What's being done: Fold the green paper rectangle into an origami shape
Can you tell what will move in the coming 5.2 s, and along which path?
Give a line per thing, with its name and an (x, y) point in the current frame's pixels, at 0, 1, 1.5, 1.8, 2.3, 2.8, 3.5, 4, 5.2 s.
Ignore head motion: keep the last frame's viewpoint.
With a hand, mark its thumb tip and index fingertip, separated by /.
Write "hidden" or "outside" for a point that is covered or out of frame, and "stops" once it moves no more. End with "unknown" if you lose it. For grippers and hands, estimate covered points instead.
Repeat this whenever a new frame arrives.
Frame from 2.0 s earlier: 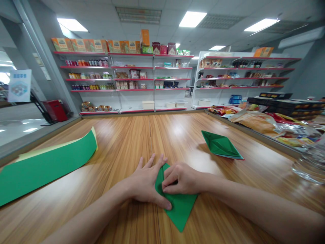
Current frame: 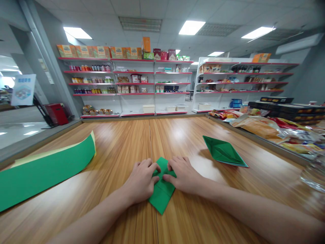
folded green paper: (162, 185) (161, 187) (166, 203) (166, 206) (167, 204) (166, 204) (167, 207) (165, 208) (156, 195)
left hand: (157, 178)/(161, 174) (157, 169)/(155, 175) (161, 171)/(154, 184) (162, 169)/(151, 182) (164, 173)/(157, 184) (163, 175)/(157, 184) (160, 176)/(159, 185) (161, 175)/(156, 186) (155, 174)/(155, 181)
right hand: (165, 178)/(170, 173) (167, 178)/(171, 183) (162, 185)/(179, 193) (162, 189)/(180, 197) (163, 187)/(179, 196) (161, 186)/(178, 194) (161, 187)/(176, 196) (160, 187)/(175, 198) (161, 185)/(168, 192)

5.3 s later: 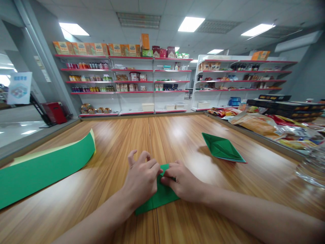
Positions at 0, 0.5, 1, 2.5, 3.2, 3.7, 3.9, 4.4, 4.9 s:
folded green paper: (157, 189) (156, 186) (152, 176) (150, 166) (148, 165) (145, 166) stops
left hand: (156, 170)/(157, 177) (154, 170)/(159, 176) (153, 172)/(159, 175) (156, 170)/(159, 176) (156, 167)/(157, 174) (155, 166)/(155, 172) stops
right hand: (163, 179)/(169, 185) (161, 178)/(168, 185) (165, 179)/(166, 178) (164, 175)/(165, 176) (170, 174)/(166, 177) (167, 175)/(166, 175) (168, 175)/(167, 175) (171, 175)/(167, 175) (168, 178)/(167, 177)

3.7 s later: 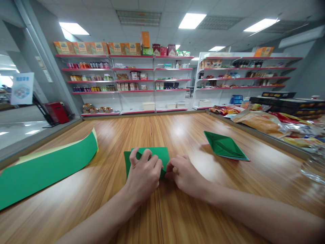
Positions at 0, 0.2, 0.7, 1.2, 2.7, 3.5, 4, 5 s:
folded green paper: (147, 164) (147, 164) (147, 163) (147, 164) (160, 149) (163, 153) (165, 162) (168, 161)
left hand: (157, 164)/(158, 170) (157, 164)/(157, 170) (157, 163)/(156, 170) (155, 166)/(158, 171) (167, 166)/(164, 185) (170, 170)/(167, 189) (167, 167)/(169, 176) (167, 164)/(170, 169)
right hand: (169, 173)/(169, 174) (171, 173)/(170, 173) (173, 173)/(170, 174) (171, 176)/(170, 176) (169, 158)/(173, 164) (171, 157)/(177, 161) (172, 158)/(177, 161) (175, 150)/(175, 153)

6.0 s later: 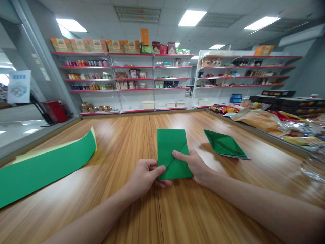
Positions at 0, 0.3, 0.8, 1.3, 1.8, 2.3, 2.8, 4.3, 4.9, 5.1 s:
folded green paper: (174, 154) (176, 153) (174, 159) (174, 158) (172, 163) (173, 165) (177, 157) (172, 168) (175, 159) (174, 161)
left hand: (170, 166)/(167, 173) (166, 158)/(165, 172) (160, 161)/(161, 171) (162, 159)/(163, 169) (158, 157)/(157, 170) (160, 158)/(162, 169) (171, 169)/(170, 176) (165, 161)/(167, 170) (173, 168)/(171, 174) (173, 170)/(171, 177)
right hand: (174, 152)/(170, 150) (176, 149)/(172, 149) (174, 156)/(168, 153) (174, 155)/(168, 153) (172, 160)/(166, 156) (173, 156)/(167, 155) (178, 148)/(175, 150) (172, 158)/(167, 157) (175, 151)/(171, 153) (176, 152)/(171, 153)

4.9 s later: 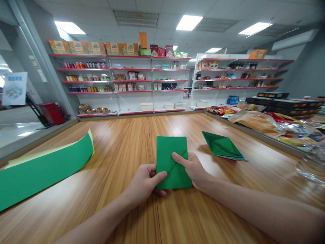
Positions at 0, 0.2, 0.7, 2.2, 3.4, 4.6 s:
folded green paper: (173, 162) (172, 164) (166, 170) (162, 151) (161, 155) (170, 163)
left hand: (170, 171)/(169, 177) (171, 173)/(169, 180) (159, 160)/(158, 172) (160, 161)/(161, 165) (149, 153)/(151, 157) (161, 162)/(160, 174)
right hand: (173, 154)/(169, 155) (173, 154)/(169, 156) (171, 157)/(166, 164) (172, 162)/(168, 167) (172, 162)/(169, 172) (173, 159)/(167, 154)

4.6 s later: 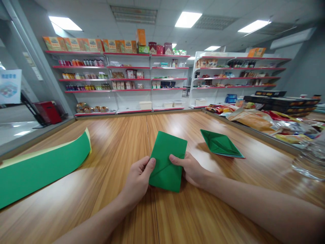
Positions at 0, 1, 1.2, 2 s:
folded green paper: (168, 161) (166, 155) (167, 158) (164, 180)
left hand: (158, 160)/(158, 172) (156, 159)/(158, 160) (157, 161)/(158, 164) (152, 153)/(157, 170)
right hand: (171, 157)/(165, 152) (173, 151)/(170, 150) (173, 152)/(169, 153) (169, 173)/(166, 174)

